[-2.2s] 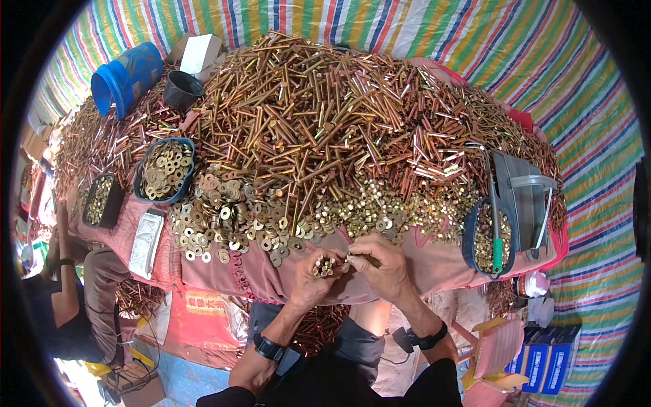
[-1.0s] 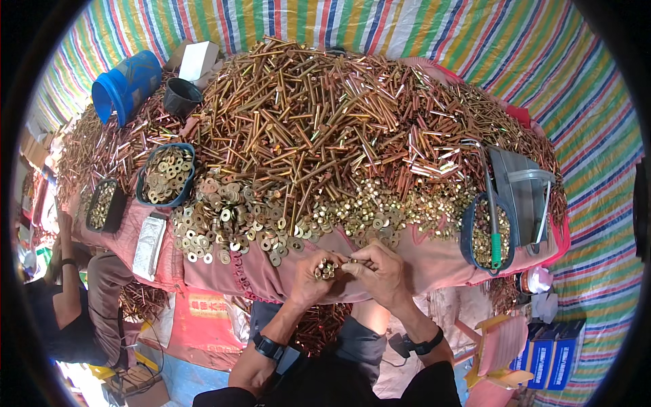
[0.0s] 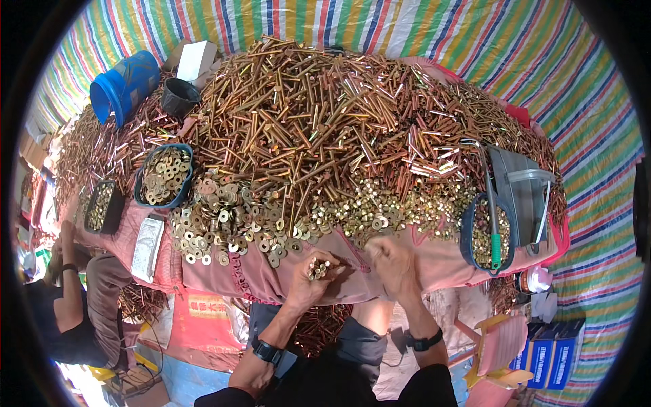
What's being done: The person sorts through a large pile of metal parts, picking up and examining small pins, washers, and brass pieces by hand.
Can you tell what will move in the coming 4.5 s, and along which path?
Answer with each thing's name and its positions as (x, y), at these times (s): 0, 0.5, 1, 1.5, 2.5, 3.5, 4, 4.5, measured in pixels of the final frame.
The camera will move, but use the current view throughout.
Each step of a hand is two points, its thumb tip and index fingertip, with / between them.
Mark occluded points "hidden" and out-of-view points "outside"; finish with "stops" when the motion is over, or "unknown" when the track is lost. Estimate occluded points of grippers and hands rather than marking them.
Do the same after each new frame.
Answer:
right hand: (368, 251)/(369, 244) (378, 228)/(380, 218) (340, 254)/(337, 253) (399, 191)/(407, 192) (347, 262)/(359, 220) (338, 248)/(336, 242) (301, 253)/(296, 246) (350, 247)/(341, 238)

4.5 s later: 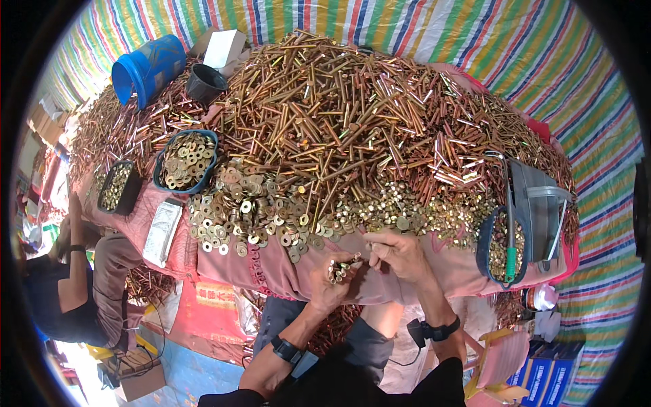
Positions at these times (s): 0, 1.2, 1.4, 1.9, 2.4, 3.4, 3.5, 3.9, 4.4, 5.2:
right hand: (372, 248)/(363, 238) (368, 257)/(364, 253) (364, 260)/(361, 253) (363, 260)/(369, 247) (369, 261)/(363, 250) (366, 263)/(369, 253) (365, 263)/(369, 254) (358, 265)/(371, 257) (359, 267)/(371, 258) (379, 248)/(382, 244)

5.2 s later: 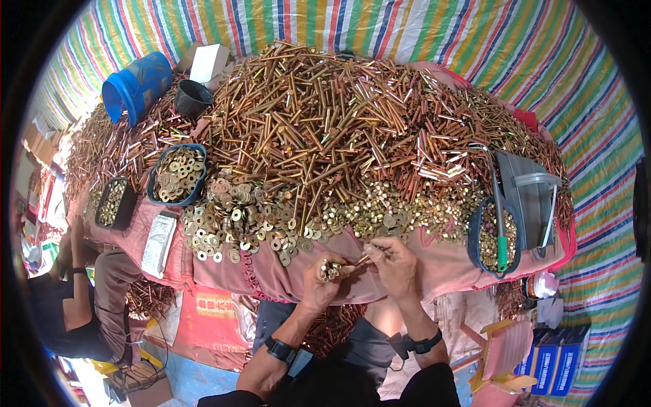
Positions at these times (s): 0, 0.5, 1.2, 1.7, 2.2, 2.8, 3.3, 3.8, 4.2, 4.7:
copper-coloured metal sleeve: hidden hidden hidden hidden (408, 185) (372, 236) (350, 257) hidden hidden hidden
left hand: (344, 269)/(344, 266) (339, 269)/(341, 261) (346, 267)/(345, 253) (346, 264)/(342, 254) (346, 264)/(339, 257) (346, 265)/(341, 259) (347, 266)/(341, 259) (346, 268)/(342, 258) (351, 266)/(347, 250) (349, 265)/(348, 252)
right hand: (367, 247)/(370, 242) (392, 223)/(401, 218) (361, 250)/(360, 254) (399, 212)/(402, 209) (401, 190)/(408, 202) (387, 225)/(387, 225) (353, 254)/(354, 238) (351, 217)/(355, 207) (361, 237)/(361, 230) (361, 251)/(356, 241)

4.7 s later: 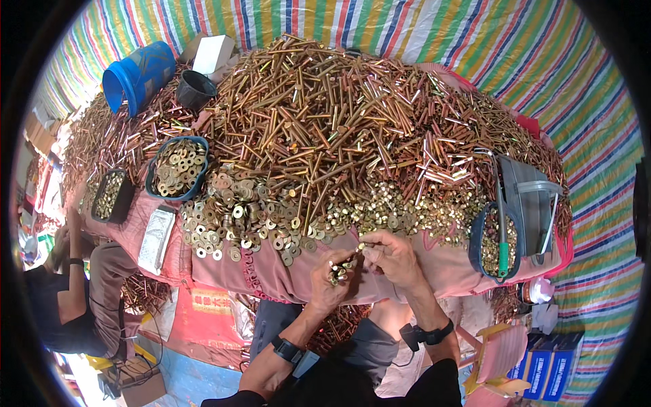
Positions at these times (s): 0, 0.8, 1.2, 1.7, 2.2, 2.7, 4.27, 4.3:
right hand: (365, 252)/(360, 242) (366, 250)/(364, 241) (363, 254)/(365, 242) (363, 256)/(366, 244) (357, 260)/(366, 251) (355, 264)/(364, 251) (390, 239)/(392, 240) (389, 243)/(390, 244)

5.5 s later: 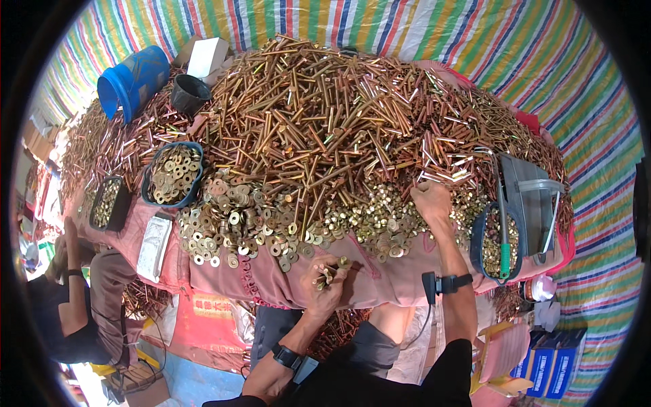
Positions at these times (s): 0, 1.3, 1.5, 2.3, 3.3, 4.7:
right hand: (413, 188)/(420, 193) (345, 260)/(344, 247) (365, 250)/(365, 244) (363, 240)/(366, 233) (351, 255)/(353, 246) (348, 267)/(361, 259)

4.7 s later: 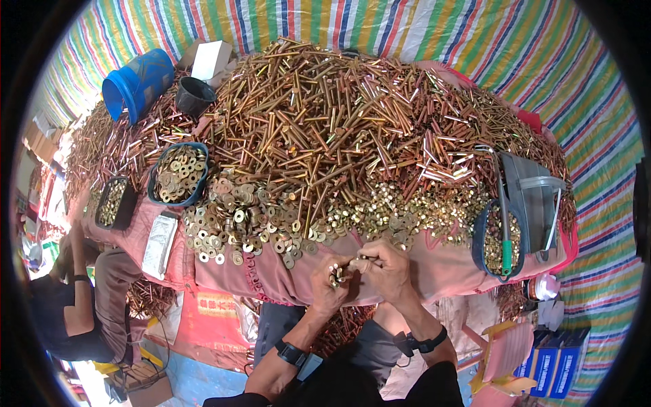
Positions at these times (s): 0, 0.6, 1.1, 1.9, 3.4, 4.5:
bunch of brass-coloured bolts: (337, 276) (323, 256) (332, 272) (339, 273) stops
sleeved anchor bolt: (359, 259) (352, 295) hidden hidden hidden hidden
left hand: (351, 268)/(349, 259) (338, 252)/(333, 236) (344, 266)/(345, 251) (344, 270)/(347, 249) stops
right hand: (351, 264)/(363, 256) (363, 274)/(368, 274) (393, 221)/(396, 216) (405, 207)/(406, 201) (355, 258)/(354, 249) (362, 254)/(357, 240)

